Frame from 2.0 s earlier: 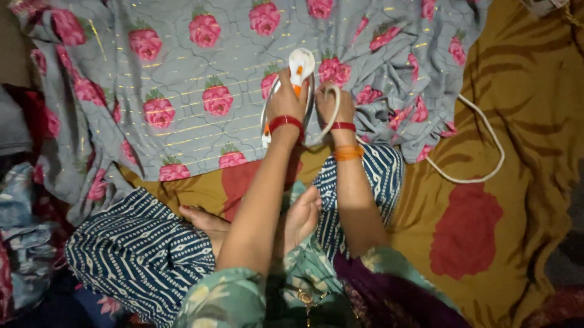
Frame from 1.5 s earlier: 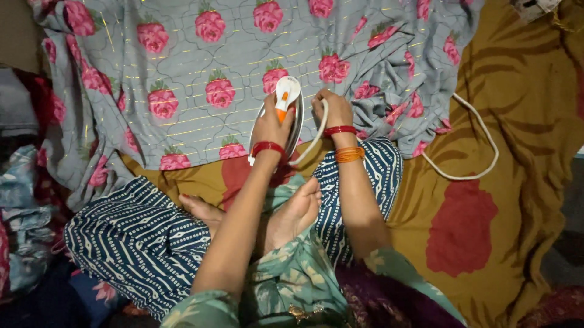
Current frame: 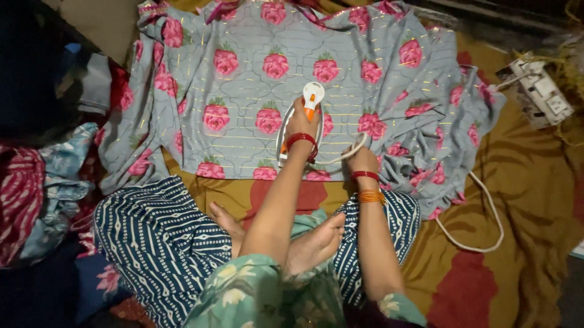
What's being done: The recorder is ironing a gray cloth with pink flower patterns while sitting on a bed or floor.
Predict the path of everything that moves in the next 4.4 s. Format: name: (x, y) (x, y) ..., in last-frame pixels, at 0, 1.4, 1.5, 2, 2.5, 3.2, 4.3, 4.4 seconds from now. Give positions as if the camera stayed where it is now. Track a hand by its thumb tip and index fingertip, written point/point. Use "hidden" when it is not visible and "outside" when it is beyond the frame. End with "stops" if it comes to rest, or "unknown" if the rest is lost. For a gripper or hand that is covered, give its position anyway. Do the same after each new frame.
white and orange corded iron: (304, 123) (287, 140) (286, 138) (278, 118) (267, 140) (272, 129) (249, 170) (247, 171)
left hand: (318, 112)/(302, 98) (298, 136)/(281, 108) (300, 133)/(281, 105) (289, 112)/(265, 92) (229, 169)/(212, 145) (231, 176)/(218, 144) (232, 182)/(216, 150) (231, 181)/(215, 149)
right hand: (344, 151)/(350, 154) (341, 144)/(346, 148) (340, 140)/(345, 145) (356, 144)/(360, 131) (266, 138)/(276, 118) (271, 123)/(282, 111) (243, 171)/(260, 161) (240, 171)/(260, 164)

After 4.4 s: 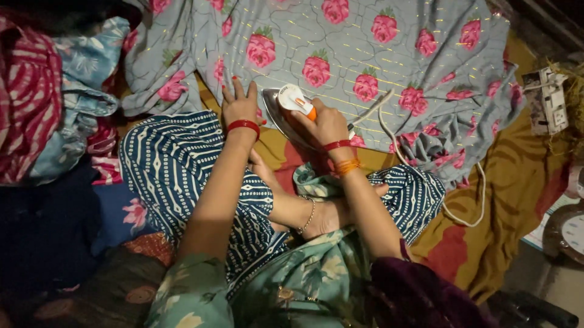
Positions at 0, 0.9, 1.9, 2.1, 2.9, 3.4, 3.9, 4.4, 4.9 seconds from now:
white and orange corded iron: (298, 115) (286, 112) (279, 104) (276, 83) (282, 92) (300, 95) (310, 72) (324, 102) (333, 73)
left hand: (261, 122)/(253, 82) (239, 84)/(237, 70) (230, 80)/(227, 67) (227, 83)/(205, 68) (245, 87)/(234, 64) (270, 118)/(261, 85) (280, 118)/(271, 80) (281, 118)/(275, 83) (285, 118)/(279, 82)
right hand: (293, 113)/(312, 109) (280, 110)/(300, 106) (274, 101)/(294, 98) (271, 78)/(290, 75) (278, 88)/(299, 85) (296, 89)/(315, 90) (306, 63)/(325, 64) (321, 95)/(339, 99) (329, 64)/(348, 69)

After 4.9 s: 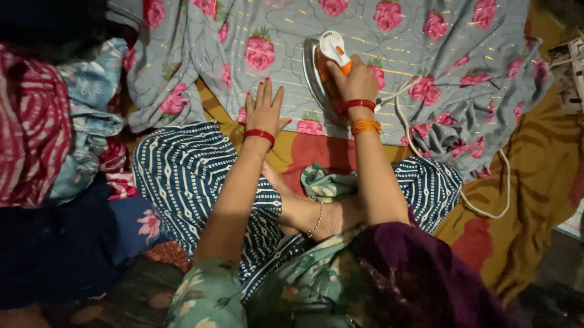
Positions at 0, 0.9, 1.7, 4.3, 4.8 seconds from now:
white and orange corded iron: (333, 73) (355, 69) (374, 86) hidden hidden
left hand: (289, 122)/(280, 86) (309, 106)/(299, 79) (315, 79)/(307, 51) outside outside
right hand: (328, 65)/(349, 68) (355, 61)/(375, 63) (373, 78)/(391, 84) unknown

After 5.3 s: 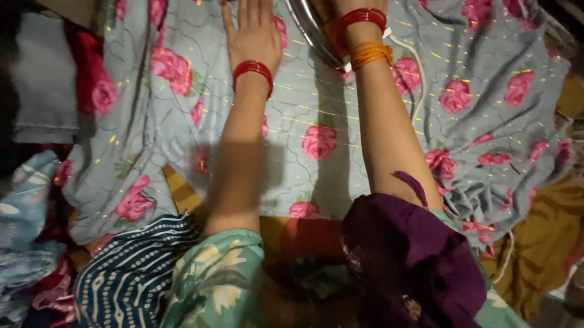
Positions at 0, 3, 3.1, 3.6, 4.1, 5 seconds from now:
white and orange corded iron: (327, 23) (324, 21) (325, 24) (326, 37) (333, 28) (328, 32)
right hand: outside outside/(345, 8) (326, 1)/(346, 8) (319, 21)/(354, 21) (327, 4)/(358, 3) (329, 3)/(344, 16)

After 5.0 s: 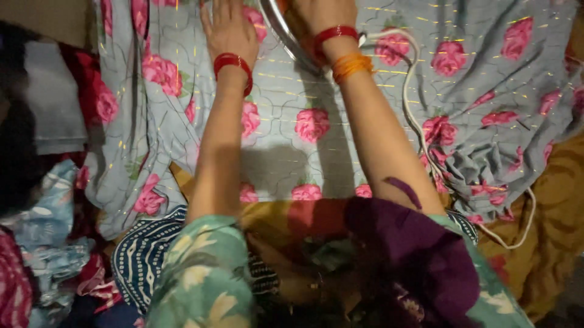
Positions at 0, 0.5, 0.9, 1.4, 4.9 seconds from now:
white and orange corded iron: (299, 20) (307, 77) (326, 120) (350, 132) (415, 59)
left hand: (245, 22)/outside (319, 55)/(299, 58) (340, 101)/(317, 99) (358, 119)/(346, 108) (438, 46)/(421, 21)
right hand: outside/(312, 2) (308, 77)/(311, 54) (372, 145)/(375, 140) (405, 127)/(407, 124) (433, 35)/(431, 41)

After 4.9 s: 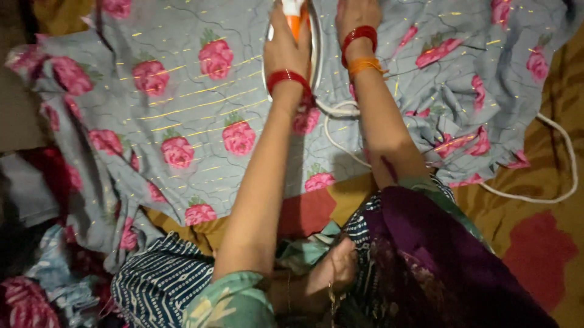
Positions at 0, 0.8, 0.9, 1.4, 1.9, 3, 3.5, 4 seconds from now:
white and orange corded iron: (292, 41) (302, 20) (302, 20) (303, 51) (303, 17) (296, 35) (299, 30) (301, 32)
left hand: (304, 19)/(276, 4) outside outside (313, 43)/(295, 27) outside (302, 15)/(279, 0) (303, 8)/outside (307, 10)/(285, 0)

